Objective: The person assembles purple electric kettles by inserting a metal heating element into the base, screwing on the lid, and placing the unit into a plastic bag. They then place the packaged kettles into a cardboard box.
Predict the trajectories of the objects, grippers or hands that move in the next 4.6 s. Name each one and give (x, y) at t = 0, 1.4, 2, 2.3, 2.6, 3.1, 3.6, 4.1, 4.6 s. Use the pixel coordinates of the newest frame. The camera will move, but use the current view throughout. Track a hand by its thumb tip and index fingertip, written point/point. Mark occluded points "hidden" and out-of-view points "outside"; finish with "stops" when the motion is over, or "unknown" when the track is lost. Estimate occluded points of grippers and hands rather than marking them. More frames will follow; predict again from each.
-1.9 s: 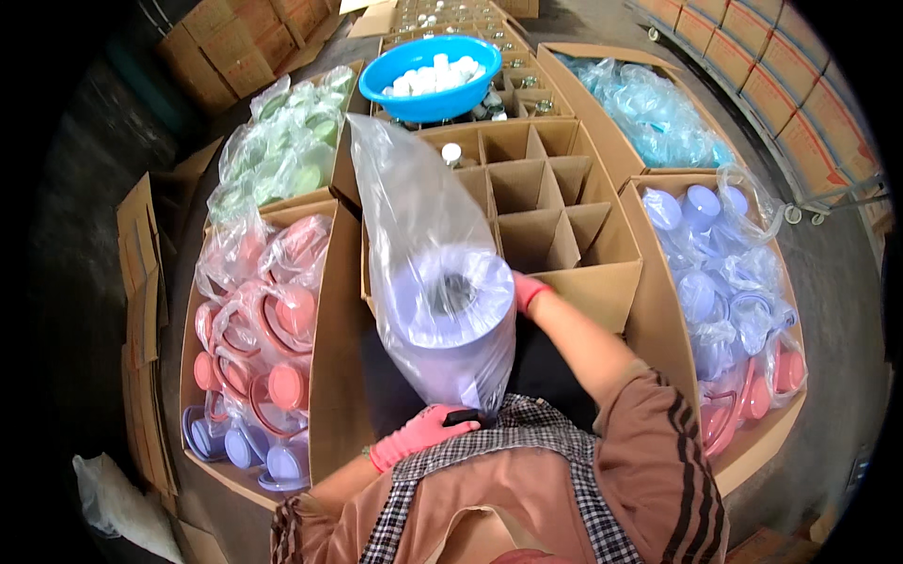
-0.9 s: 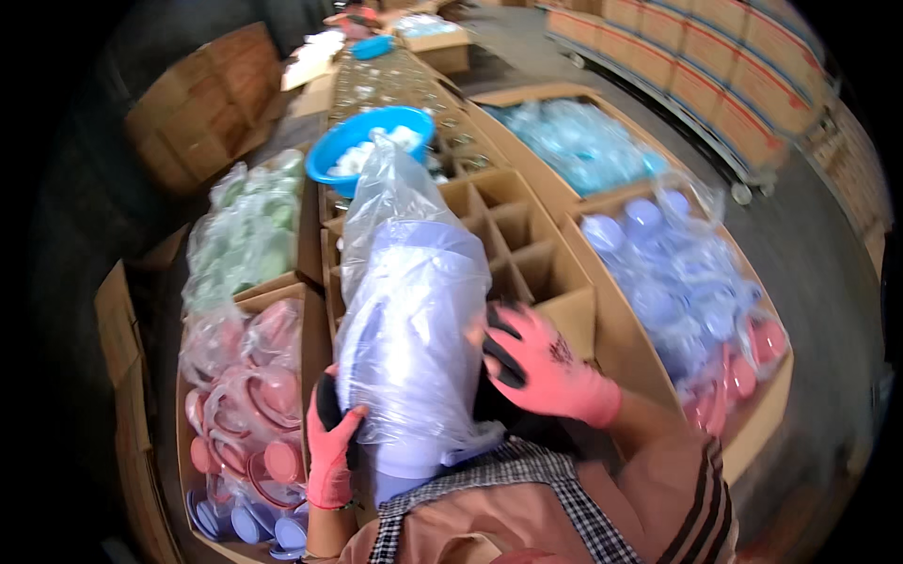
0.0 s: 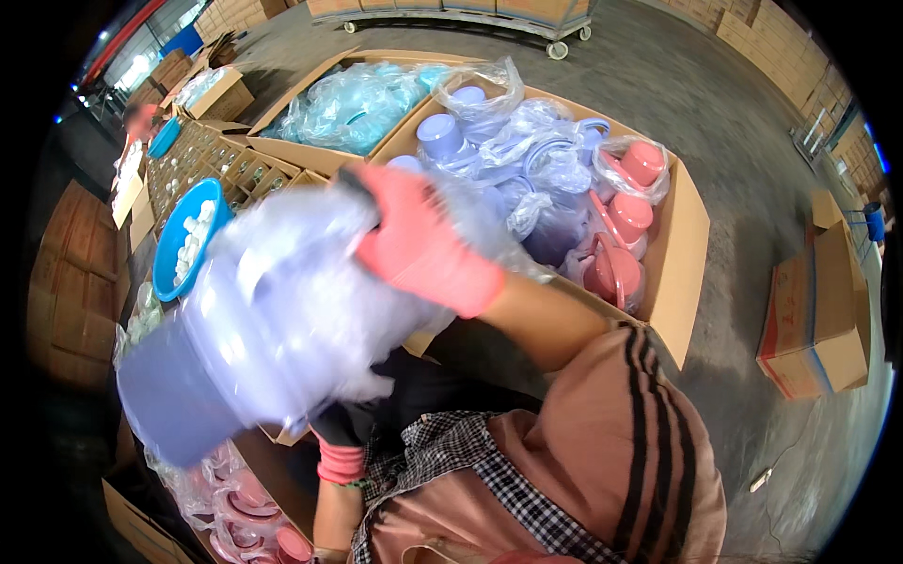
purple thermos wrapped in clear bag: (289, 310) (605, 161) (650, 208) (579, 204) (538, 217) (517, 206) (534, 231) stops
purple thermos body with handle: (557, 169) (557, 169) (557, 169) (557, 169) (557, 169) (557, 169) (557, 169) (563, 165) (503, 99)
clear plastic bag: (557, 159) (557, 159) (557, 159) (557, 159) (557, 159) (557, 159) (557, 159) (560, 154) (494, 25)
left hand: (310, 382)/(327, 360) (435, 200)/(430, 194) (530, 262)/(536, 250) (500, 233)/(504, 203) (481, 227)/(471, 192) (495, 212)/(492, 203) (475, 274)/(472, 253) (334, 380)/(326, 359) (299, 393)/(288, 373)
right hand: (356, 231)/(348, 178) (669, 189)/(670, 177) (687, 260)/(675, 243) (614, 238)/(607, 227) (586, 232)/(580, 221) (562, 227)/(559, 214) (557, 233)/(558, 232) (552, 191)/(556, 172) outside

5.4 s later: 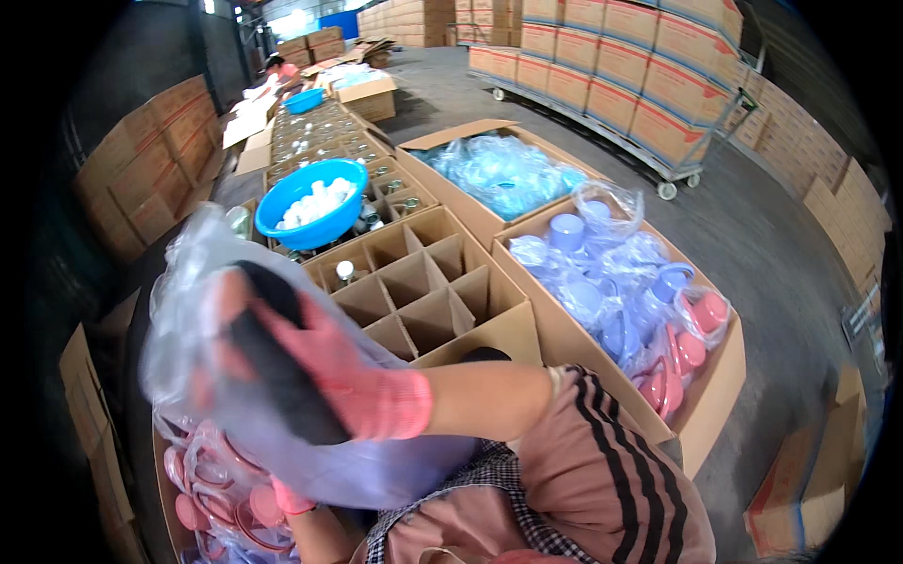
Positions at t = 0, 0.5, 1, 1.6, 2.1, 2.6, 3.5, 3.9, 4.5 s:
purple thermos body with handle: (353, 437) (429, 369) (469, 373) (457, 366) (362, 341) (405, 394) (395, 399) (391, 399) (406, 389)
clear plastic bag: (247, 360) (429, 431) (407, 454) (408, 458) (435, 462) (402, 471) stops
round purple base cap with black center: hidden hidden hidden (430, 437) (310, 245) (367, 337) (363, 331) (364, 329) (333, 254)
purple cup lid: hidden (435, 261) (516, 260) (500, 229) hidden hidden hidden hidden hidden
left hand: (252, 424)/(267, 397) (438, 476)/(378, 434) (438, 472)/(390, 423) (408, 461)/(400, 448) (436, 492)/(440, 477) (377, 436)/(368, 420) (317, 352)/(318, 322) (332, 351)/(315, 322) (330, 306)/(324, 289)
right hand: (233, 295)/(211, 295) (498, 318)/(456, 319) (588, 310)/(558, 293) (509, 305)/(491, 277) (416, 392)/(424, 382) (428, 461)/(432, 454) (389, 308)/(397, 294) (406, 289)/(400, 296) (344, 302)/(331, 245)

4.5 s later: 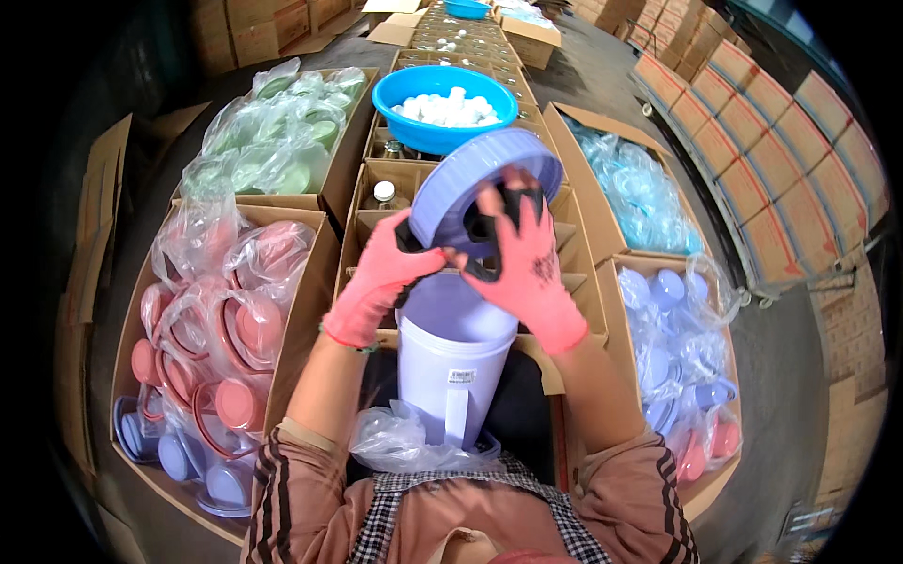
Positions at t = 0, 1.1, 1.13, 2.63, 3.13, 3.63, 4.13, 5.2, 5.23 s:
round purple base cap with black center: (484, 190) (370, 217) (370, 218) (305, 249) (324, 303) (322, 328) (459, 268) (462, 310) (462, 310)
silver glass liner with white stopper: hidden (445, 201) (445, 201) (438, 198) (443, 278) (439, 324) (455, 315) hidden hidden
left hand: (445, 248)/(442, 221) (370, 243)/(367, 236) (370, 243)/(367, 236) (335, 230)/(359, 216) (362, 280)/(387, 276) (379, 285)/(409, 273) (401, 278)/(406, 217) (422, 367)/(427, 295) (422, 369)/(426, 300)
right hand: (464, 254)/(495, 182) (440, 215)/(450, 190) (441, 215)/(451, 190) (521, 241)/(499, 225) (476, 307)/(474, 257) (468, 335)/(458, 298) (521, 226)/(487, 231) (499, 362)/(513, 313) (499, 364)/(511, 315)

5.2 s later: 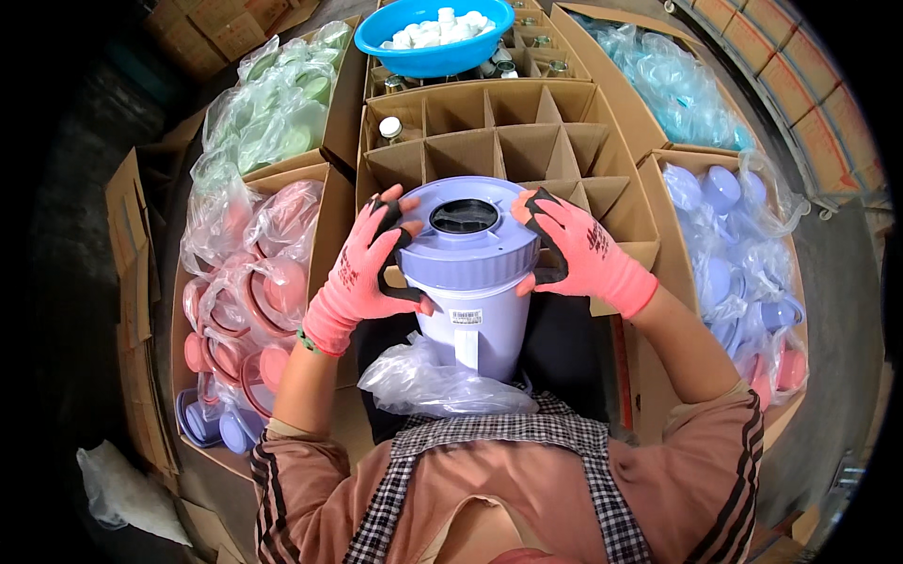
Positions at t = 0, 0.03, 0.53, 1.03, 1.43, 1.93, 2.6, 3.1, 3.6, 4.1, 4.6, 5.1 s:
purple thermos body with handle: (471, 321) (471, 321) (471, 314) (455, 310) (464, 300) (455, 308) (475, 319) (474, 308) (460, 312) (459, 310) (472, 353) (472, 353)
clear plastic bag: (435, 385) (435, 385) (435, 385) (435, 385) (435, 385) (435, 385) (435, 385) (435, 385) (435, 385) (320, 366) (503, 203) (459, 164)
round purple base cap with black center: (466, 228) (465, 228) (458, 223) (443, 225) (472, 213) (463, 217) (511, 247) (519, 238) (488, 219) (461, 209) hidden hidden
left hand: (433, 299)/(420, 219) (432, 302)/(419, 225) (398, 214)/(410, 194) (364, 199)/(383, 194) (385, 208)/(391, 192) (415, 216)/(408, 191) (429, 220)/(466, 216) (441, 214)/(472, 212) (419, 239)/(436, 222) (205, 385)/(204, 343) (461, 385)/(461, 324) (356, 215)/(334, 193)
right hand: (521, 282)/(526, 223) (521, 285)/(525, 226) (523, 165)/(494, 165) (537, 184)/(506, 170) (545, 160)/(525, 160) (510, 177)/(493, 185) (531, 279)/(511, 257) (485, 240)/(507, 244) (468, 241)/(484, 232) (518, 337)/(519, 309) (573, 225)/(567, 201) (606, 185)/(598, 183)

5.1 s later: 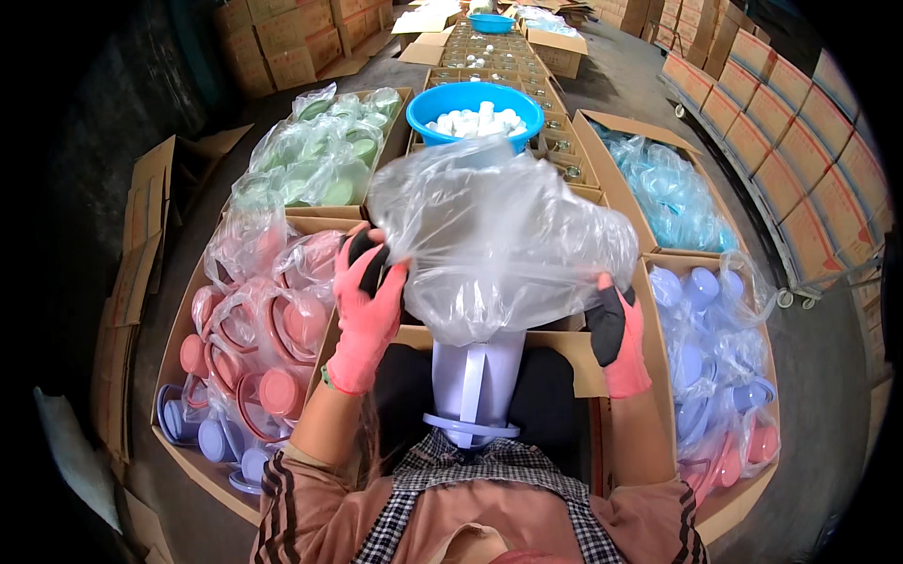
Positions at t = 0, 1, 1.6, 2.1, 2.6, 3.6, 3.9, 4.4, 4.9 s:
purple thermos body with handle: (477, 367) (477, 367) (477, 367) (499, 344) (557, 342) (617, 382) (690, 412) (782, 468) (743, 422)
clear plastic bag: (494, 247) (476, 178) (449, 281) (448, 304) (478, 252) (596, 335) (639, 369) (679, 428) (686, 407)
round purple base cap with black center: hidden (482, 290) (482, 290) (476, 291) (495, 207) hidden hidden hidden hidden
purple cup lid: hidden (467, 436) hidden hidden (475, 449) (433, 386) (488, 290) (513, 294) (540, 325)
left hand: (406, 269)/(394, 247) (409, 158)/(425, 154) (412, 350)/(417, 334) (447, 412)/(448, 397) (388, 319)/(402, 315) (373, 371)/(377, 330) (495, 374)/(501, 341) (558, 392)/(585, 341) (529, 317)/(531, 297)
right hand: (599, 277)/(594, 276) (565, 306)/(562, 300) (535, 365)/(531, 350) (502, 409)/(509, 384) (475, 434)/(487, 421) (558, 355)/(569, 329) (674, 382)/(698, 341) (708, 414)/(731, 380) (716, 413)/(731, 394)

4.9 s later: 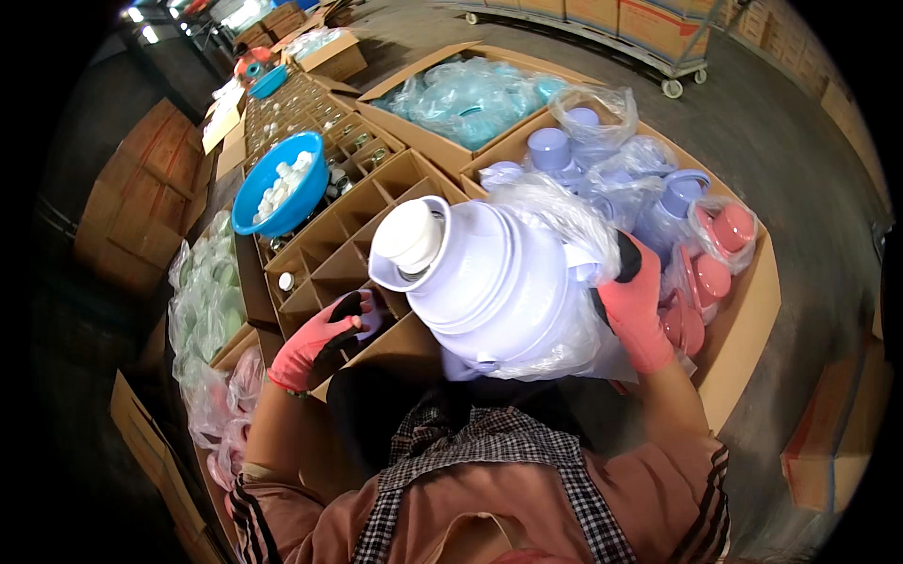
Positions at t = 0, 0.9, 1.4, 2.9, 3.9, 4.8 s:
purple thermos body with handle: (501, 289) (555, 312) (607, 303) (421, 370) (405, 356) (403, 309)
clear plastic bag: (564, 275) (586, 367) (608, 363) (473, 339) (447, 327) (461, 295)
purple cup lid: (367, 316) hidden hidden (377, 459) (290, 387) (330, 235)
left hand: (357, 316)/(364, 296) (397, 332)/(393, 331) (445, 356)/(436, 352) (312, 430)/(333, 429) (266, 419)/(255, 335) (255, 342)/(285, 292)
right hand: (585, 262)/(594, 229) (603, 312)/(626, 281) (637, 287)/(661, 265) (501, 397)/(475, 377) (477, 337)/(467, 300) (468, 307)/(477, 264)

